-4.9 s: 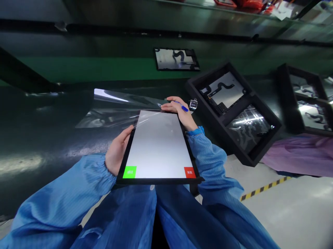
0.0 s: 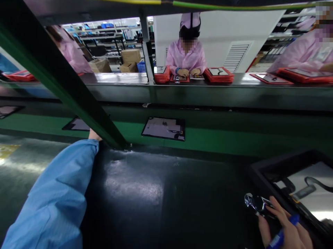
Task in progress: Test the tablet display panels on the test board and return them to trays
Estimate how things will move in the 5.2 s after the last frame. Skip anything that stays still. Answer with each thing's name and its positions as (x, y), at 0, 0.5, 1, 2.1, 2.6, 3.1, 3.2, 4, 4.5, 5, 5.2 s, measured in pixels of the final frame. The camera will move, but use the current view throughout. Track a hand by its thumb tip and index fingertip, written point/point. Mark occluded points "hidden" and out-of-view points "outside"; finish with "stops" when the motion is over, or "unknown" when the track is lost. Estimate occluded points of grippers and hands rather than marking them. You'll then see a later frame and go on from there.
tablet display panel: outside outside outside hidden outside (201, 242) (198, 238) (199, 227) (199, 228) (205, 246) outside
blue pen: hidden (276, 241) outside hidden outside outside outside outside outside outside outside

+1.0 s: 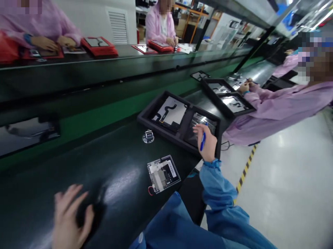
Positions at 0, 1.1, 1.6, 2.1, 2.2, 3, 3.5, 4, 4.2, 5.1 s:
tablet display panel: (200, 131) (238, 135) (119, 184) (119, 180) (120, 180) (119, 174) (119, 174) (110, 181) (110, 179) (118, 173)
blue pen: (203, 138) (277, 136) (180, 177) (169, 171) (176, 176) (143, 203) (137, 162) (131, 164) (145, 166) (162, 161)
left hand: (98, 204)/(100, 187) (184, 146)/(183, 139) (106, 190)/(100, 173) unknown
right hand: (196, 130)/(195, 127) (252, 135)/(253, 134) (162, 173)/(158, 156) (158, 183)/(155, 166) (161, 176)/(156, 165) (121, 200)/(133, 205) (120, 161)/(121, 162) (113, 177)/(130, 165) (130, 178)/(142, 168) (153, 157)/(152, 159)

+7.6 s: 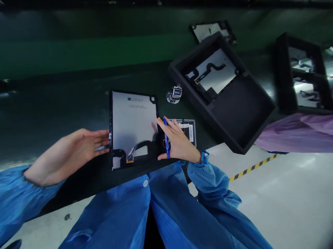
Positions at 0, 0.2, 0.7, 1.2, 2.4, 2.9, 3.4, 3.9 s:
tablet display panel: (135, 129) (158, 132) (150, 124) (136, 122) (138, 124) (138, 125) (146, 128) (145, 126)
blue pen: (167, 138) (196, 128) (189, 129) (196, 134) (171, 138) (165, 139) (191, 111) (197, 143)
left hand: (100, 128)/(115, 131) (129, 138)/(153, 137) (119, 114)/(138, 118) (111, 115)/(126, 118) (112, 124)/(124, 120) (110, 123)/(128, 122) (117, 126)/(132, 126) (115, 124)/(133, 124)
right hand: (156, 161)/(157, 117) (174, 135)/(184, 97) (177, 116)/(182, 95) (191, 124)/(191, 130) (160, 132)/(174, 107) (149, 137)/(171, 110) (181, 94)/(178, 92) (172, 132)/(174, 134)

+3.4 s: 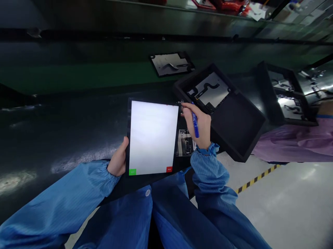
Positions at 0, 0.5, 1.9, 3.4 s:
tablet display panel: (153, 138) (153, 136) (153, 144) (144, 137)
blue pen: (195, 123) (204, 150) (176, 104) (152, 141)
left hand: (128, 136)/(140, 136) (127, 134)/(141, 134) (124, 138)/(142, 135) (121, 134)/(135, 131)
right hand: (187, 109)/(183, 107) (182, 141)/(184, 142) (165, 94)/(161, 93) (141, 161)/(136, 134)

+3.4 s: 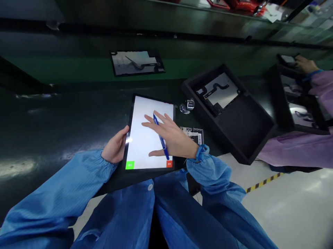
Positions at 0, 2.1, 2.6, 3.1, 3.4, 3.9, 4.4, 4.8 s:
tablet display panel: (151, 133) (140, 133) outside (200, 53) (208, 49) (139, 59) stops
tablet display panel: (219, 92) (219, 92) (219, 92) (219, 92) (219, 92) (222, 96) (225, 88) (181, 80)
blue pen: (161, 136) (197, 123) (206, 116) (207, 120) (207, 121) (220, 120) (225, 119) (221, 138)
left hand: (130, 128)/(143, 126) (122, 125)/(131, 123) outside (191, 64)/(196, 61) (205, 62)/(210, 54) (207, 92)/(201, 93) (217, 79)/(217, 83) (161, 97)/(160, 89)
right hand: (149, 154)/(145, 128) (188, 122)/(189, 121) (201, 109)/(199, 106) (206, 111)/(203, 110) (207, 111)/(204, 109) (223, 117)/(230, 108) (224, 113)/(231, 107) (211, 130)/(216, 121)

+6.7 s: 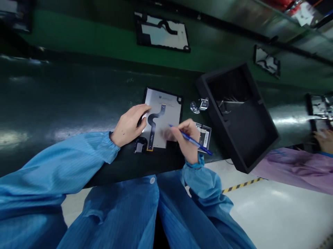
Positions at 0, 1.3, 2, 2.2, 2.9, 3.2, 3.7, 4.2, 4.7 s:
tablet display panel: (160, 121) (165, 121) (164, 121) (163, 121) (170, 125) (165, 126) (217, 134) (165, 130) (146, 127)
blue pen: (191, 140) (201, 140) (201, 142) (201, 142) (210, 148) (189, 143) (240, 150) (201, 141) (210, 145)
left hand: (145, 117)/(152, 109) (180, 136)/(179, 134) (180, 136)/(179, 135) (180, 137)/(179, 135) (175, 132)/(174, 112) (130, 127)/(137, 121) (201, 126)/(209, 141) (137, 112)/(154, 113) (128, 114)/(134, 113)
right hand: (172, 125)/(176, 129) (195, 130)/(191, 127) (195, 131)/(191, 130) (194, 132)/(191, 130) (199, 134)/(195, 130) (172, 159)/(185, 120) (233, 150)/(222, 112) (191, 130)/(201, 109) (207, 136)/(207, 142)

